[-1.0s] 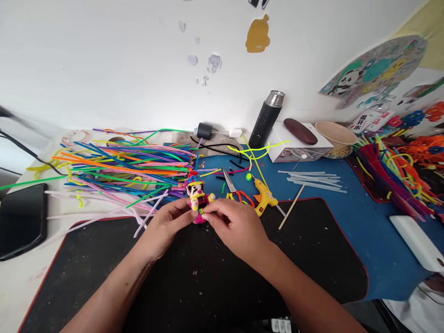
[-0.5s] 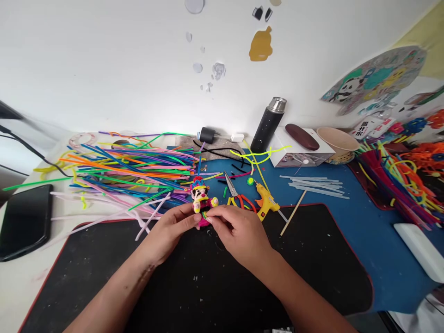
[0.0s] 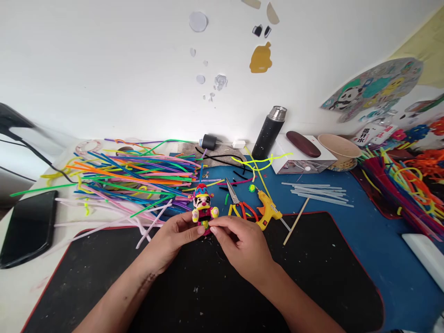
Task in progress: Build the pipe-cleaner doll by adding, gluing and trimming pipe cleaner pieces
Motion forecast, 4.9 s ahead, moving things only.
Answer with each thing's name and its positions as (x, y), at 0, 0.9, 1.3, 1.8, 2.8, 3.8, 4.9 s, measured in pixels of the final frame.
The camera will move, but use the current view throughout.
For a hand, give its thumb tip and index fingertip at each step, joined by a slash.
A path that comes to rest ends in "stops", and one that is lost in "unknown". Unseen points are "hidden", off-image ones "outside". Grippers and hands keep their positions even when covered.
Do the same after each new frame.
right hand: (215, 226)/(206, 227) (215, 228)/(210, 231) (214, 230)/(216, 236) (214, 230)/(216, 234) (214, 227)/(217, 233) (214, 229)/(209, 231) (213, 228)/(204, 223)

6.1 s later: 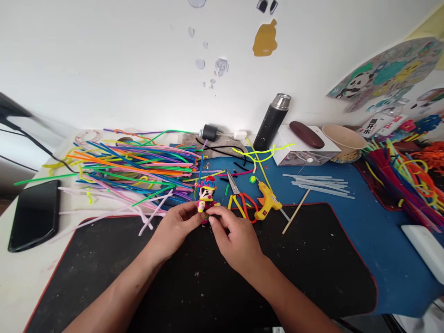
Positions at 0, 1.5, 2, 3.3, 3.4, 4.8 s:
multicolored pipe-cleaner doll: (205, 201) (202, 198) (203, 198) (196, 194) (195, 194) (201, 198)
left hand: (211, 216)/(212, 204) (204, 207)/(208, 197) (204, 209)/(208, 198) (197, 206)/(201, 201) (197, 206)/(201, 201) (206, 216)/(209, 202)
right hand: (212, 218)/(205, 212) (216, 222)/(204, 210) (214, 224)/(202, 211) (220, 221)/(212, 226) (220, 221)/(213, 229) (214, 203)/(210, 204)

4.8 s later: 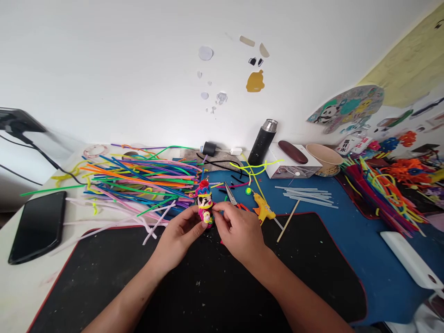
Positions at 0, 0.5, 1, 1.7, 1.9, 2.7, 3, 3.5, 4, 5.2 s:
multicolored pipe-cleaner doll: (205, 205) (204, 205) (197, 200) (134, 177) (133, 176) (176, 191) (182, 193) (181, 192) (178, 191) (83, 174)
left hand: (210, 221)/(212, 209) (208, 219)/(210, 207) (201, 211)/(202, 201) (142, 184)/(138, 183) (141, 183)/(135, 184) (178, 201)/(183, 194) (183, 203)/(187, 198) (181, 204)/(184, 201) (179, 199)/(182, 196) (93, 182)/(95, 180)
right hand: (217, 210)/(212, 212) (217, 213)/(214, 216) (218, 224)/(215, 229) (292, 225)/(290, 233) (287, 230)/(287, 238) (212, 216)/(203, 223) (194, 230)/(202, 240) (206, 218)/(198, 226) (196, 219)/(198, 221) (281, 189)/(286, 214)

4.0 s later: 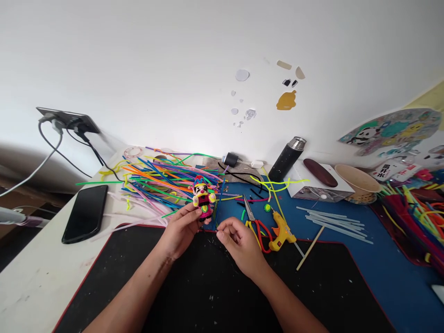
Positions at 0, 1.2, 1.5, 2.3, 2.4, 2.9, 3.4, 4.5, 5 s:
multicolored pipe-cleaner doll: (203, 201) (131, 177) (188, 195) (210, 204) (210, 205) (214, 208) (217, 210) (195, 195) (210, 205)
left hand: (204, 209)/(205, 205) (137, 185)/(138, 183) (188, 204)/(189, 206) (212, 217)/(214, 208) (214, 218)/(215, 208) (217, 222)/(218, 212) (219, 224)/(220, 214) (195, 205)/(197, 205) (209, 215)/(210, 216)
right hand: (217, 231)/(218, 233) (308, 214)/(311, 242) (212, 242)/(205, 223) (225, 220)/(226, 219) (225, 221)/(224, 221) (223, 220)/(220, 222) (224, 222)/(222, 225) (256, 226)/(258, 236) (218, 241)/(215, 235)

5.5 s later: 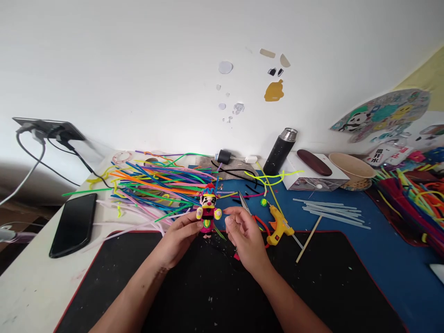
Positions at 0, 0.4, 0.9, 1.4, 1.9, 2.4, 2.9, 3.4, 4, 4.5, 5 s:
left hand: (206, 222)/(212, 216) (209, 226)/(213, 221) (212, 228)/(216, 223) (213, 229)/(218, 221) (210, 224)/(215, 213) (211, 225)/(216, 212) (212, 225)/(218, 212) (213, 224)/(219, 211) (214, 226)/(220, 214) (210, 224)/(214, 219) (208, 222)/(211, 219)
right hand: (226, 216)/(223, 215) (226, 214)/(222, 219) (226, 216)/(222, 222) (226, 216)/(223, 223) (217, 225)/(217, 224) (213, 225)/(216, 223) (214, 223)/(216, 220) (219, 222)/(218, 223) (215, 222)/(219, 225) (216, 222)/(217, 224) (219, 219)/(219, 223)

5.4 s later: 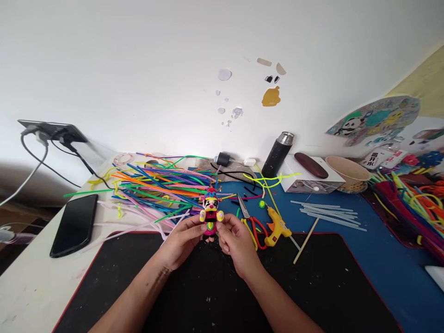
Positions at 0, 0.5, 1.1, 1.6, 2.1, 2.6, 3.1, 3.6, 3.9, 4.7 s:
multicolored pipe-cleaner doll: (211, 214) (209, 212) (198, 204) (197, 204) (199, 204) (204, 206) (205, 208) (201, 208) (203, 211) (203, 213)
left hand: (210, 226)/(216, 218) (208, 223)/(214, 216) (199, 215)/(202, 209) (199, 214)/(203, 208) (201, 217)/(204, 210) (204, 218)/(206, 215) (206, 222)/(208, 216) (206, 220)/(207, 211) (211, 224)/(210, 211) (212, 225)/(210, 215)
right hand: (215, 220)/(219, 226) (216, 218)/(218, 224) (218, 221)/(218, 229) (218, 212)/(218, 220) (225, 211)/(223, 217) (220, 224)/(217, 227) (216, 225)/(214, 223) (222, 222)/(218, 222) (218, 225)/(215, 223) (213, 223)/(213, 224)

